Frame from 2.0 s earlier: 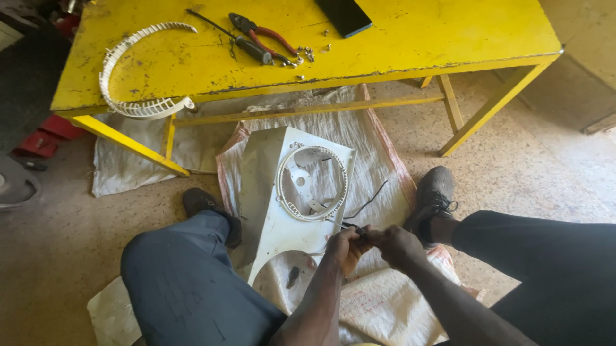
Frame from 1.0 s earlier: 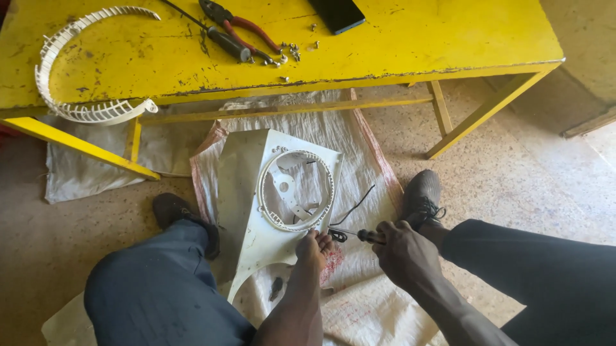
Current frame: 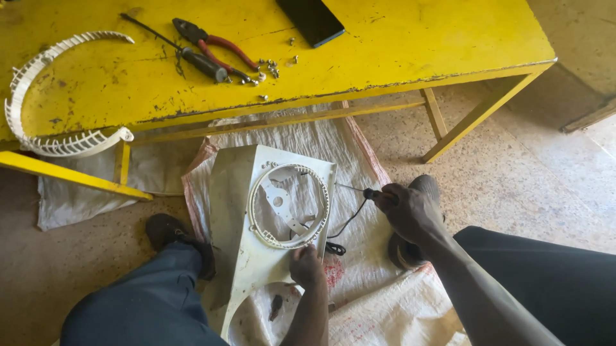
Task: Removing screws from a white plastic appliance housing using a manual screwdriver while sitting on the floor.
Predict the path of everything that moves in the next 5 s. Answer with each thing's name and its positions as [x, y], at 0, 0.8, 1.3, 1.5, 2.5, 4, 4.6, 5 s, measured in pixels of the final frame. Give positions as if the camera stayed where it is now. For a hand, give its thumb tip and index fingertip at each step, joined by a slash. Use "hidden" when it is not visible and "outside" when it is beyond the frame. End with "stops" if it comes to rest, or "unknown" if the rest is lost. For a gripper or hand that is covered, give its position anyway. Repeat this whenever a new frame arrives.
black and red handled screwdriver: [369, 193] [366, 191] [361, 186] [355, 193] [357, 183] [359, 186] stops
left hand: [308, 247]/[308, 244] [311, 242]/[310, 239] [311, 242]/[309, 239] [309, 243]/[308, 240] [346, 183]/[361, 192] [352, 182]/[355, 181] [352, 182]/[357, 185] [350, 185]/[351, 184]
right hand: [378, 199]/[379, 199] [378, 193]/[376, 198] [374, 173]/[364, 194] [361, 200]/[358, 199] [361, 188]/[369, 178] [369, 183]/[378, 186] [359, 191]/[368, 181] [364, 194]/[374, 182]

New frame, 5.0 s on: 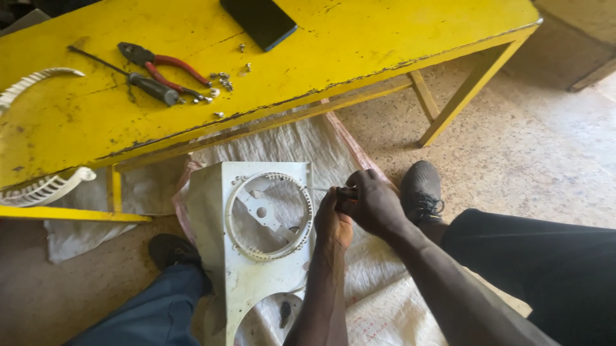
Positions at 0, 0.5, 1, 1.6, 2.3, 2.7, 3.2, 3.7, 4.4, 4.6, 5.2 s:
black and red handled screwdriver: [342, 192] [342, 198] [344, 200] [345, 195] [365, 199] [390, 167] [372, 199] [340, 260] [335, 259] stops
small silver screw: hidden hidden hidden [308, 192] [295, 189] [217, 101] hidden hidden hidden hidden hidden
left hand: [332, 190]/[335, 189] [334, 193]/[337, 191] [334, 194]/[336, 190] [304, 205]/[298, 201] [297, 196]/[304, 184] [225, 123]/[209, 99] [210, 170]/[210, 162] [297, 266]/[301, 265] [295, 255]/[291, 254] stops
right hand: [341, 201]/[352, 186] [350, 196]/[366, 198] [349, 208]/[358, 203] [358, 202]/[356, 193] [399, 211]/[396, 192] [440, 198]/[440, 161] [411, 211]/[407, 189] [349, 261]/[343, 259] [335, 263]/[350, 262] [336, 261]/[352, 259] [336, 253]/[352, 257]

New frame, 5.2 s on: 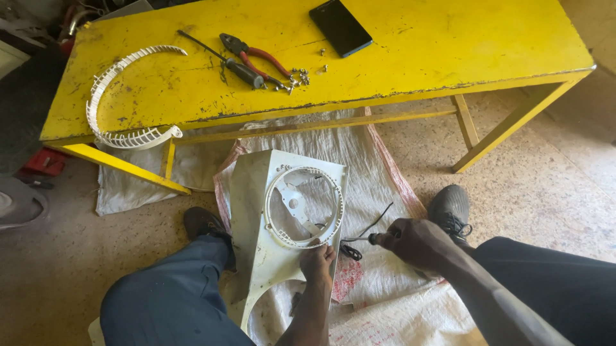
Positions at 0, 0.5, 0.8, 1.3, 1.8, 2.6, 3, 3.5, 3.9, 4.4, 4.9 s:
black and red handled screwdriver: [373, 238] [371, 216] [370, 215] [368, 209] [370, 178] [312, 159] [312, 159] [310, 160] [306, 158] [310, 160] [312, 164]
small silver screw: hidden hidden hidden hidden [230, 110] [211, 90] stops
left hand: [324, 246]/[322, 241] [327, 244]/[324, 240] [327, 243]/[324, 238] [337, 252]/[332, 246] [252, 124]/[243, 109] [302, 158]/[312, 154] [306, 158]/[314, 159] [305, 157]/[313, 160] [303, 152]/[313, 157] [311, 155]/[316, 157] [310, 156]/[312, 156]
right hand: [377, 235]/[388, 244] [382, 219]/[391, 225] [383, 220]/[392, 224] [380, 213]/[390, 211] [389, 184]/[400, 178] [322, 159]/[330, 159] [321, 157]/[329, 158] [315, 150]/[325, 167] [315, 157]/[320, 143] [320, 158]/[334, 150] [329, 159]/[339, 162]

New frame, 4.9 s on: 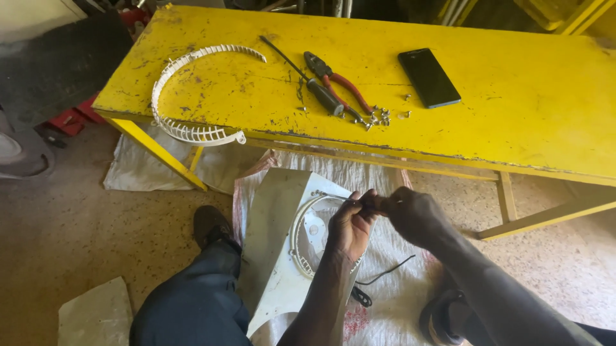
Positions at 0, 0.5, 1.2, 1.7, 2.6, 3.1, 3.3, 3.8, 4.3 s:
white plastic full ring: [327, 238] [327, 238] [327, 238] [329, 238] [334, 237] [345, 227] stops
left hand: [360, 195]/[362, 195] [348, 195]/[359, 197] [352, 205]/[358, 203] [316, 202]/[316, 203] [319, 201]/[319, 198] [317, 195]/[320, 196] [320, 195]/[323, 197] [320, 204]/[313, 205] [320, 222]/[319, 212]
right hand: [381, 204]/[388, 208] [385, 218]/[382, 202] [375, 219]/[384, 223] [378, 220]/[384, 205] [383, 210]/[384, 201] [394, 213]/[382, 187] [381, 205]/[380, 190] [377, 208]/[379, 188] [384, 204]/[380, 192]

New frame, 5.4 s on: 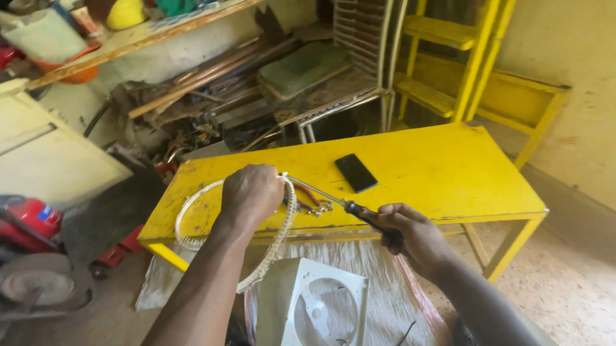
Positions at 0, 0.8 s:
black and red handled screwdriver: [350, 207] [366, 201]
white plastic full ring: [245, 235] [307, 274]
left hand: [282, 182]/[273, 190] [317, 208]/[319, 212]

